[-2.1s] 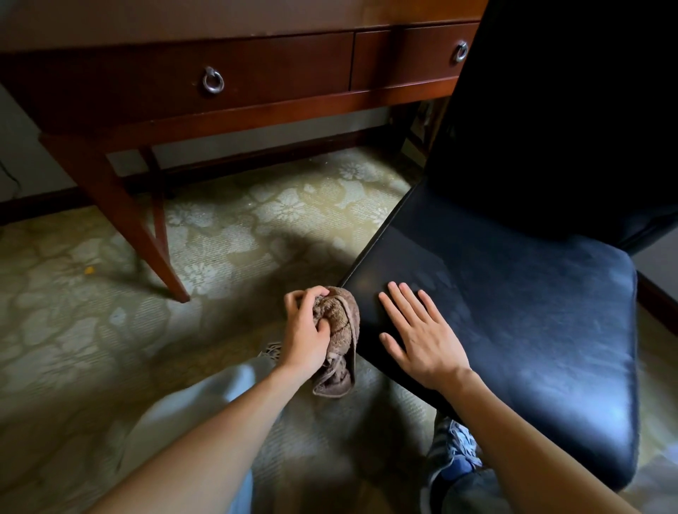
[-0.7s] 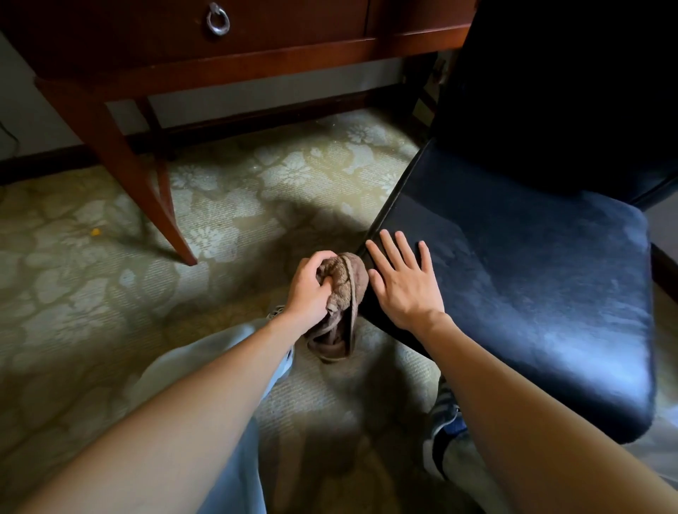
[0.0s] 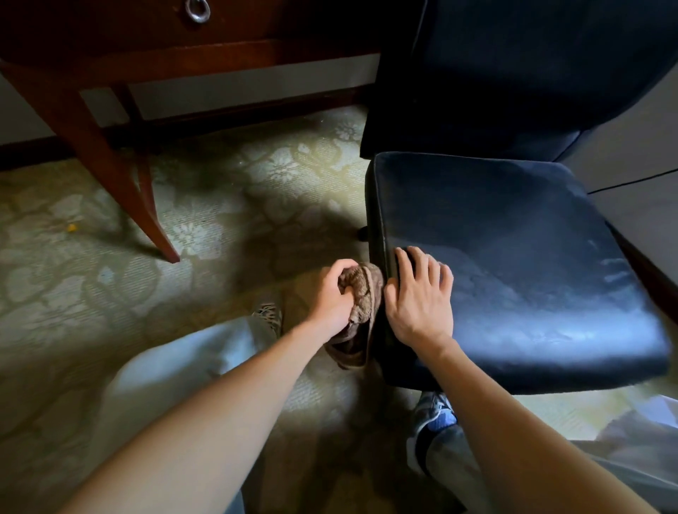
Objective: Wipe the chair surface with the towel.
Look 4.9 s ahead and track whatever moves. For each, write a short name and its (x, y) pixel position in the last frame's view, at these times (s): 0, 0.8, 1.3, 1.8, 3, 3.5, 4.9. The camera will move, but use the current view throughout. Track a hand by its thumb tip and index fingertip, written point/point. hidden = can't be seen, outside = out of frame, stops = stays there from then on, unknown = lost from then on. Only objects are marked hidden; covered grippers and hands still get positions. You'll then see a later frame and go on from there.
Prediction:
brown towel: (358, 313) (367, 273) (367, 265) (371, 272) (354, 251) (353, 245) (389, 249)
black leather swivel chair: (482, 159) (485, 149) (480, 149) (462, 154) (448, 153) (450, 153) (464, 137)
left hand: (343, 292)/(358, 271) (355, 253)/(366, 234) (355, 244)/(365, 226) (357, 253)/(368, 233) (338, 231)/(348, 211) (335, 224)/(345, 202) (379, 236)/(383, 214)
right hand: (393, 281)/(401, 255) (406, 261)/(411, 264) (401, 258)/(402, 232) (402, 254)/(406, 241) (415, 279)/(409, 250) (414, 287)/(410, 252) (400, 250)/(404, 235)

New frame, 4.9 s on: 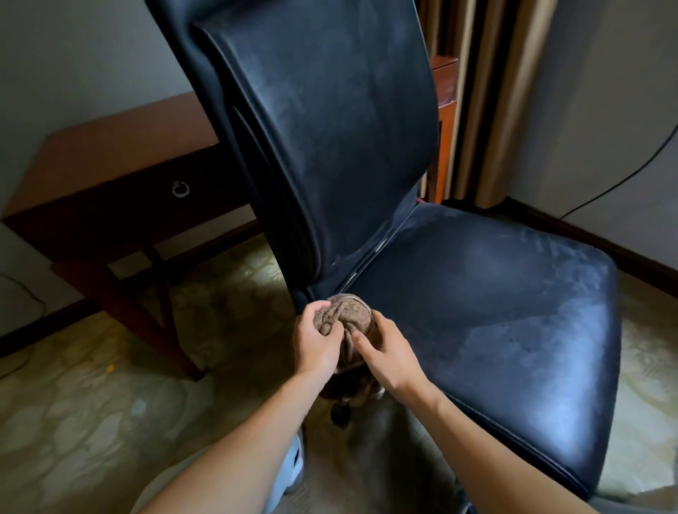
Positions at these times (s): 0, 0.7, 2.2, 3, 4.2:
brown towel: (347, 331) (389, 272) (393, 222) (384, 246) (366, 338)
left hand: (338, 321)/(334, 303) (384, 258)/(368, 245) (385, 250)/(380, 234) (381, 276)/(379, 265) (343, 358)/(346, 371)
right hand: (353, 330)/(358, 314) (402, 276)/(416, 250) (387, 223)/(388, 215) (379, 247)/(373, 238) (358, 335)/(358, 332)

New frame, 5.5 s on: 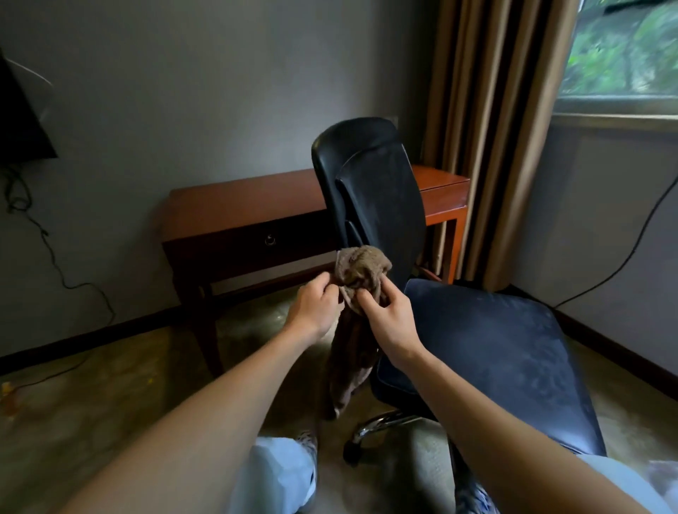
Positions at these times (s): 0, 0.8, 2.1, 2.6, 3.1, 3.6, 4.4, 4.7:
brown towel: (356, 313) (359, 246) (419, 267) (457, 281) (596, 260) (668, 288) (544, 277) (577, 266)
black leather swivel chair: (403, 281) (396, 276) (416, 323) (428, 337) (447, 349) (460, 344) (459, 348) (477, 336)
left hand: (334, 282)/(337, 285) (313, 192)/(324, 139) (349, 188)/(362, 132) (386, 180)/(412, 155) (501, 206)/(516, 157) (505, 190)/(507, 132) (477, 161)/(468, 155) (479, 169)/(484, 132)
right hand: (359, 290)/(355, 275) (362, 202)/(357, 191) (430, 210)/(430, 196) (456, 216)/(489, 184) (555, 251)/(639, 205) (560, 281)/(662, 224) (503, 282)/(530, 226) (522, 274)/(547, 216)

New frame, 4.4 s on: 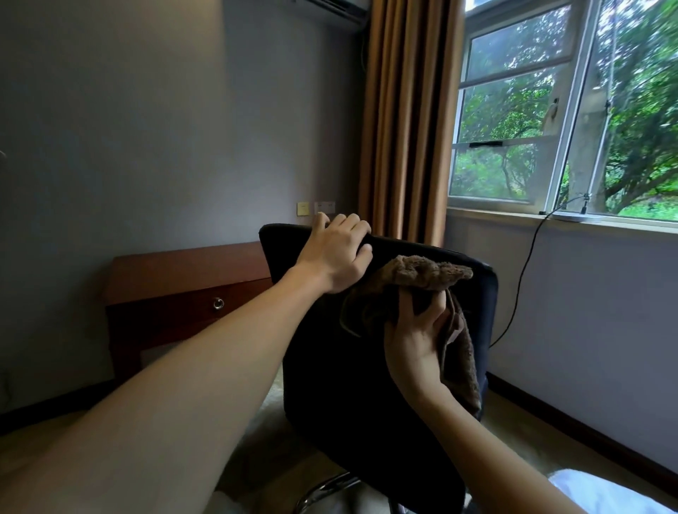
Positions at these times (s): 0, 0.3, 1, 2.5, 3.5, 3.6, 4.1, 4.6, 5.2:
brown towel: (415, 313) (434, 305) (406, 307) (395, 309) (398, 299) (399, 294) (432, 291) (491, 291) (458, 307)
black leather swivel chair: (376, 376) (389, 365) (388, 362) (376, 365) (370, 368) (371, 369) (377, 359) stops
left hand: (368, 242)/(366, 238) (372, 247)/(375, 225) (337, 223)/(327, 242) (337, 220)/(318, 245) (315, 219)/(296, 251) (315, 217)/(302, 251) (396, 260)/(406, 227) (447, 304)/(467, 260) (410, 318)/(421, 282)
right hand: (395, 318)/(403, 280) (406, 313)/(414, 275) (381, 318)/(381, 282) (363, 321)/(372, 284) (368, 309)/(379, 264) (370, 303)/(378, 259) (389, 298)/(405, 262) (439, 293)/(461, 256) (403, 313)/(416, 273)

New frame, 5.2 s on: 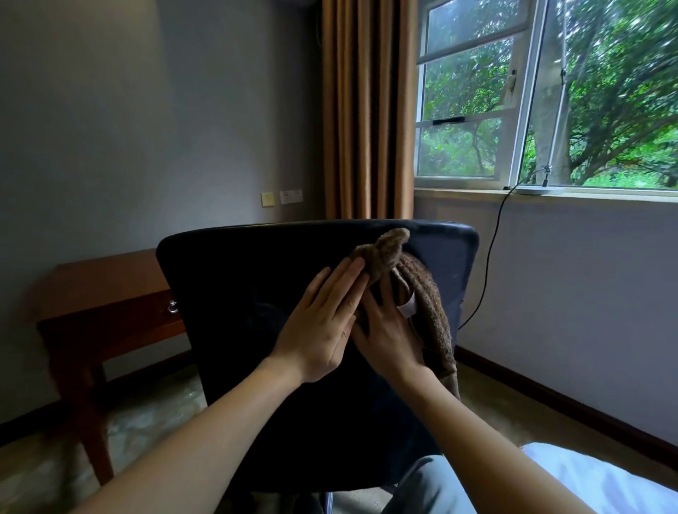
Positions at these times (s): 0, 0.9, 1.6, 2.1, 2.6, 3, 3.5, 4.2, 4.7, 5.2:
brown towel: (403, 297) (368, 356) (347, 402) (339, 438) (315, 465) (280, 474) (264, 457) (245, 421) (250, 342) (258, 316)
left hand: (352, 314)/(361, 273) (327, 375)/(326, 336) (306, 425)/(306, 385) (293, 464)/(296, 429) (276, 486)/(287, 449) (262, 481)/(269, 443) (247, 442)/(245, 411) (213, 354)/(206, 337) (203, 284)/(186, 288) (211, 269)/(225, 258)
right hand: (347, 308)/(358, 263) (325, 368)/(330, 330) (313, 409)/(310, 378) (312, 462)/(298, 436) (302, 495)/(291, 459) (280, 480)/(279, 449) (263, 451)/(284, 407) (256, 373)/(273, 342) (267, 290)/(281, 269) (277, 269)/(281, 261)

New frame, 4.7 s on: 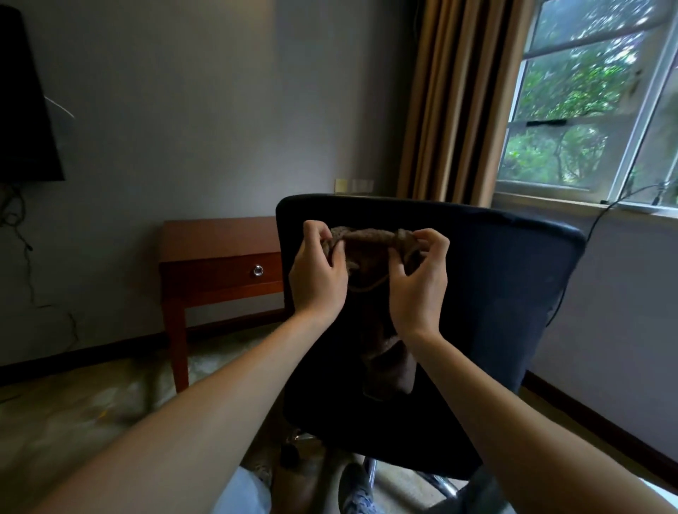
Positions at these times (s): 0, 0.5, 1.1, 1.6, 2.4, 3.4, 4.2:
brown towel: (373, 297) (377, 276) (366, 288) (365, 304) (396, 334) (360, 281) (389, 330)
left hand: (337, 240)/(328, 240) (345, 228)/(353, 222) (355, 267)/(343, 242) (354, 288)/(342, 263) (385, 322)/(375, 299) (345, 265)/(335, 235) (376, 319)/(371, 294)
right hand: (392, 254)/(412, 237) (399, 238)/(405, 231) (372, 272)/(390, 243) (377, 289)/(389, 265) (411, 321)/(420, 303) (378, 263)/(385, 235) (405, 322)/(419, 297)

